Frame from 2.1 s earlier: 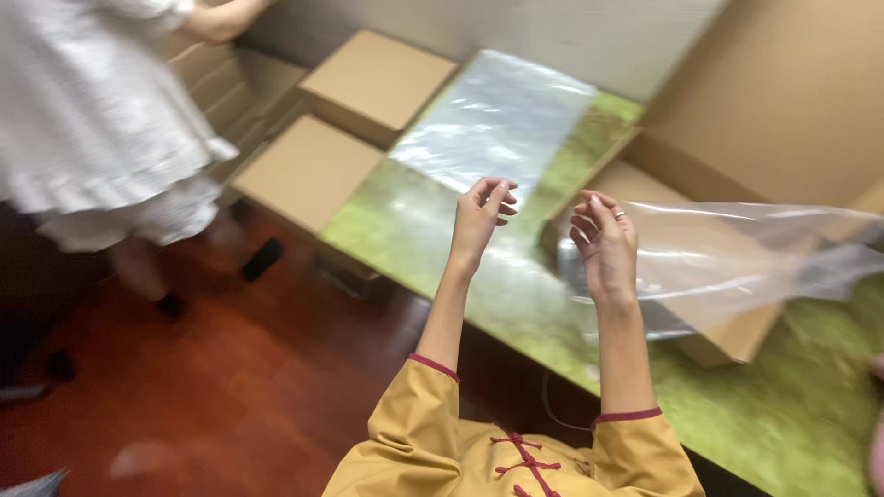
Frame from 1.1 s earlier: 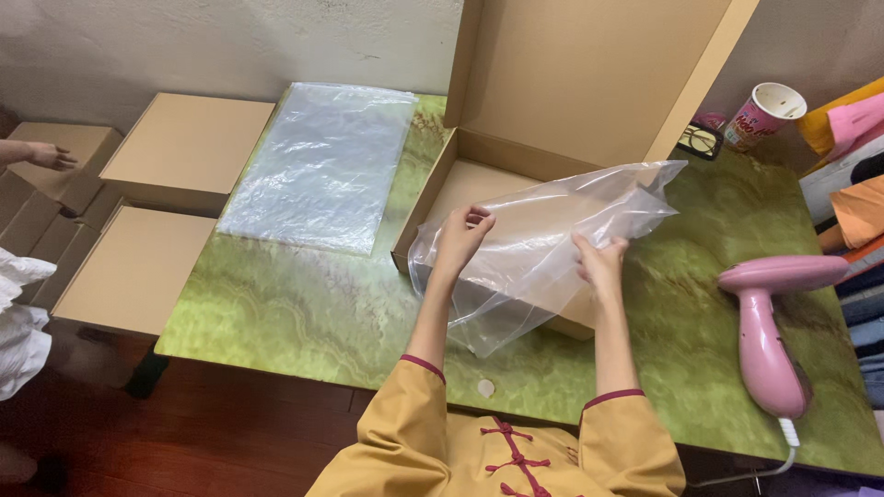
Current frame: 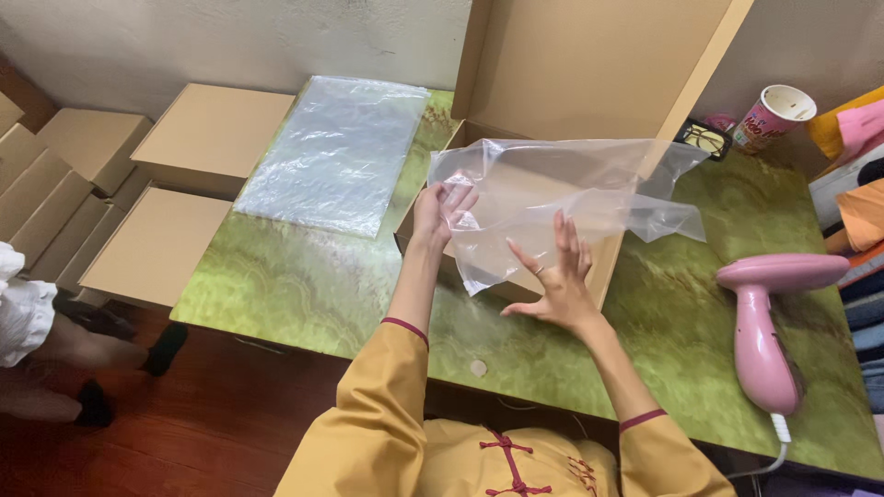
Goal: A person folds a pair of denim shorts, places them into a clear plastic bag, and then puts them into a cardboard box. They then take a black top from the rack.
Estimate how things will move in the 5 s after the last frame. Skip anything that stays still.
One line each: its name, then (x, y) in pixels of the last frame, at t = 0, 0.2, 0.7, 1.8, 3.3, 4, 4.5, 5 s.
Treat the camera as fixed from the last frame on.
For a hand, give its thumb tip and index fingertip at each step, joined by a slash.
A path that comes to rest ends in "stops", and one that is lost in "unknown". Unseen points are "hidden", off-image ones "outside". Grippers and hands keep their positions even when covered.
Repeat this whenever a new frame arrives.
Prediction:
empty clear plastic bag: (552, 204) (563, 202) (621, 209) (598, 186) (416, 92) (308, 150) (341, 169) (340, 164)
left hand: (445, 185)/(447, 190) (456, 187)/(462, 184) (507, 199)/(498, 189) (504, 131)/(498, 131) (295, 50)/(321, 52) (275, 86)/(281, 84) (320, 164)/(324, 158) (311, 179)/(309, 159)
right hand: (500, 312)/(508, 243) (495, 270)/(484, 262) (508, 203)/(503, 192) (628, 106)/(615, 120) (527, 47)/(513, 52) (378, 133)/(393, 129) (395, 182)/(404, 191) (418, 145)/(434, 163)

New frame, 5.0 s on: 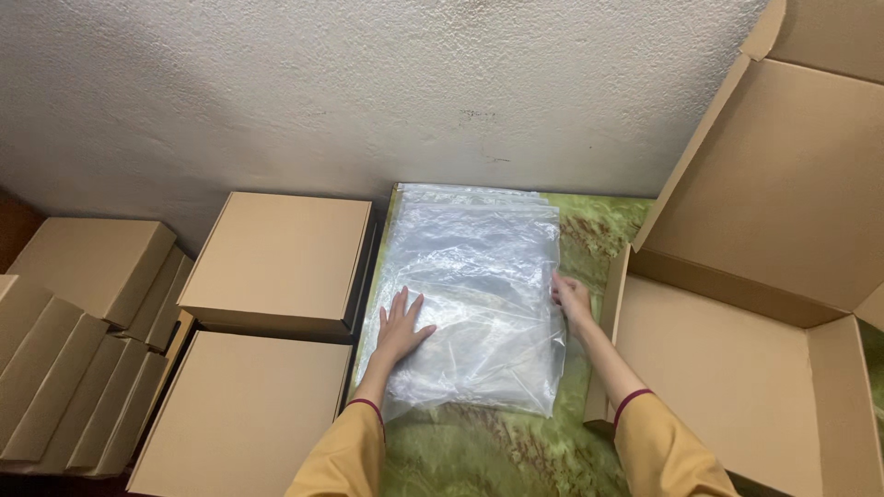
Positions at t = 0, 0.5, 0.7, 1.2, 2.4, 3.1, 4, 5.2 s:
left hand: (437, 327)/(422, 297) (440, 329)/(425, 297) (442, 327)/(426, 296) (440, 325)/(423, 295) (413, 310)/(406, 287) (441, 328)/(433, 309) (439, 348)/(430, 325) (375, 403)/(365, 407)
right hand: (552, 270)/(559, 280) (560, 258)/(563, 269) (551, 292)/(555, 293) (550, 274)/(553, 285) (531, 306)/(532, 293) (481, 344)/(497, 319) (532, 361)/(529, 340) (548, 413)/(560, 415)

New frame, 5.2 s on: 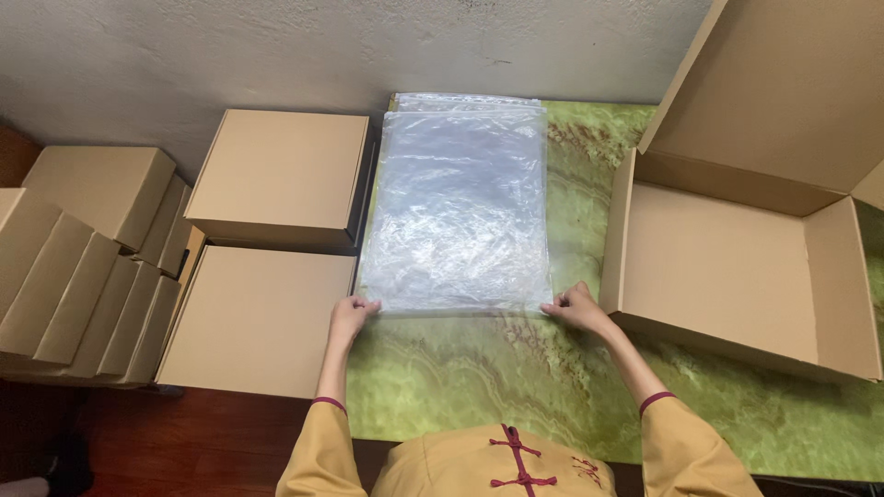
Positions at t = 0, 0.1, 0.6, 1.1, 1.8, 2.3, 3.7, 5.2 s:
empty clear plastic bag: (459, 214) (460, 211) (457, 193) (483, 199) stops
brown cardboard mailer box: (746, 186) (746, 186) (746, 186) (746, 186) (746, 186) (746, 186) (766, 255) (726, 227)
left hand: (379, 305)/(369, 310) (376, 299)/(370, 303) (373, 265)/(352, 265) (428, 253)/(423, 235) (512, 204)/(512, 207) (646, 133)/(635, 149) (664, 312)/(633, 289) (639, 298)/(610, 286)
right hand: (541, 310)/(553, 314) (545, 308)/(554, 312) (539, 271)/(558, 272) (486, 266)/(498, 238) (637, 222)/(630, 218) (873, 227)/outside (883, 347)/(876, 326) (813, 317)/(812, 315)

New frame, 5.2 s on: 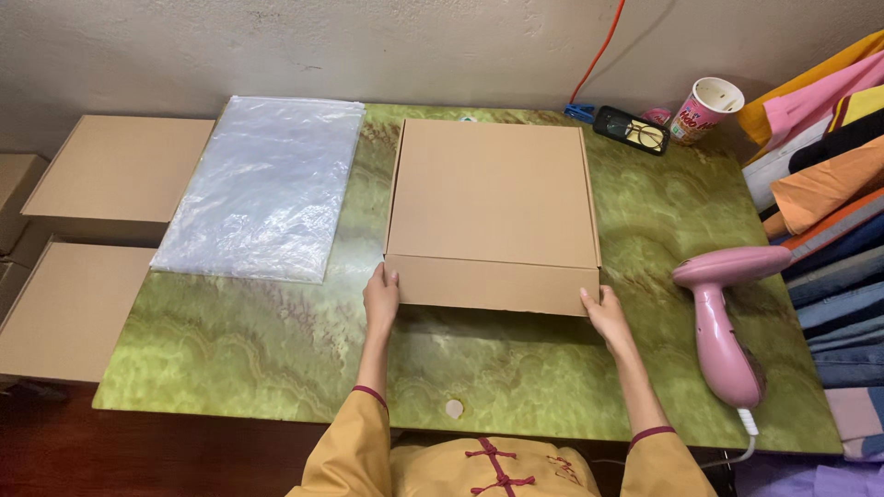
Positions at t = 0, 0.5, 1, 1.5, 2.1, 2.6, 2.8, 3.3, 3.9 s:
brown cardboard mailer box: (493, 207) (497, 197) (497, 194) (471, 205) (111, 235) (50, 191) (89, 176) (107, 148) (107, 148)
brown cardboard mailer box: (72, 311) (72, 311) (72, 311) (72, 311) (72, 311) (72, 311) (72, 311) (72, 311) (96, 316)
left hand: (395, 270)/(382, 263) (404, 269)/(411, 244) (402, 232)/(381, 247) (360, 249)/(366, 263) outside outside outside outside/(13, 221) (45, 310)/(56, 310)
right hand: (583, 290)/(591, 290) (578, 281)/(582, 251) (621, 241)/(609, 254) (572, 271)/(562, 270) (212, 285)/(233, 280) (66, 204)/(114, 221) (102, 196)/(149, 218) (80, 216)/(109, 202) (144, 329)/(182, 305)

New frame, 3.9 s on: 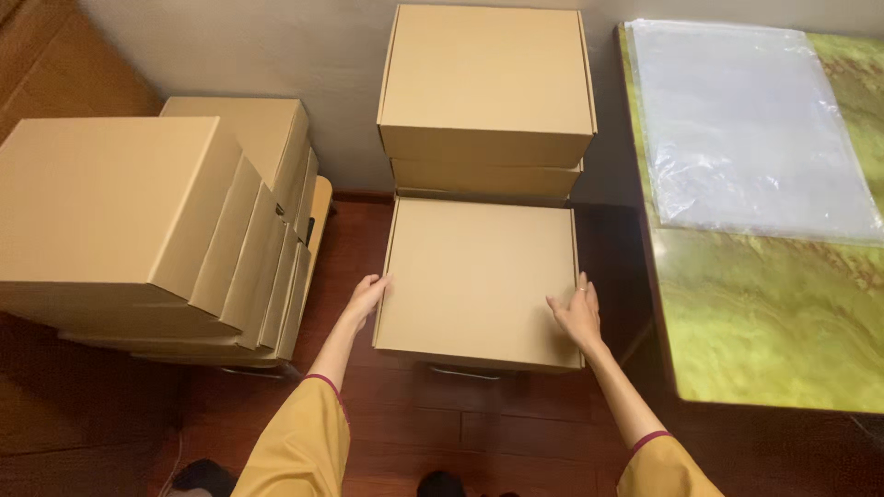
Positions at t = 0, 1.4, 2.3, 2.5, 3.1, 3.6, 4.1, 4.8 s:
brown cardboard mailer box: (479, 283) outside outside outside outside outside outside outside
left hand: (391, 275)/(376, 276) (778, 202)/(718, 197) outside outside outside outside outside outside
right hand: (548, 299)/(583, 272) outside outside outside outside outside outside outside

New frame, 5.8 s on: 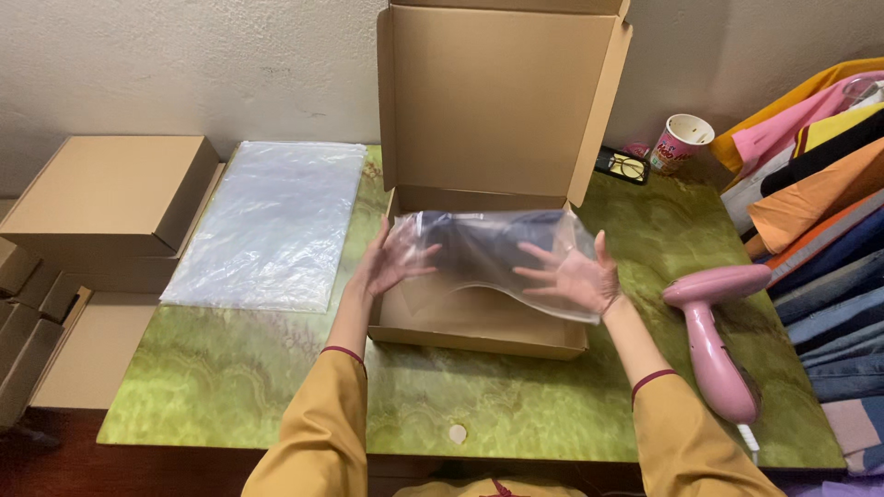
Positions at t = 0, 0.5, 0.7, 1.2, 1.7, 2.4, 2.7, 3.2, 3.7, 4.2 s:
clear plastic garment bag: (490, 255) (493, 286) (493, 317) (483, 355) (476, 342) (475, 302) (479, 288) (469, 278) (456, 259) (474, 234)
folded navy blue garment: (490, 242) (488, 269) (492, 284) (486, 310) (486, 310) (475, 286) (480, 274) (479, 267) (481, 246) (426, 245)
left hand: (385, 213)/(416, 217) (402, 249)/(423, 245) (377, 276)/(415, 275) (423, 388)/(434, 374) (458, 365)/(448, 381) (464, 321)/(463, 321) (475, 326)/(482, 296) (468, 283)/(476, 260) (427, 232)/(418, 217) (412, 242)/(399, 222)
right hand: (608, 230)/(549, 225) (631, 257)/(548, 244) (633, 298)/(551, 286) (545, 414)/(542, 402) (498, 408)/(500, 390) (546, 265)/(548, 266) (548, 266)/(550, 265) (554, 264)/(536, 259) (553, 218)/(542, 241) (557, 201)/(554, 209)

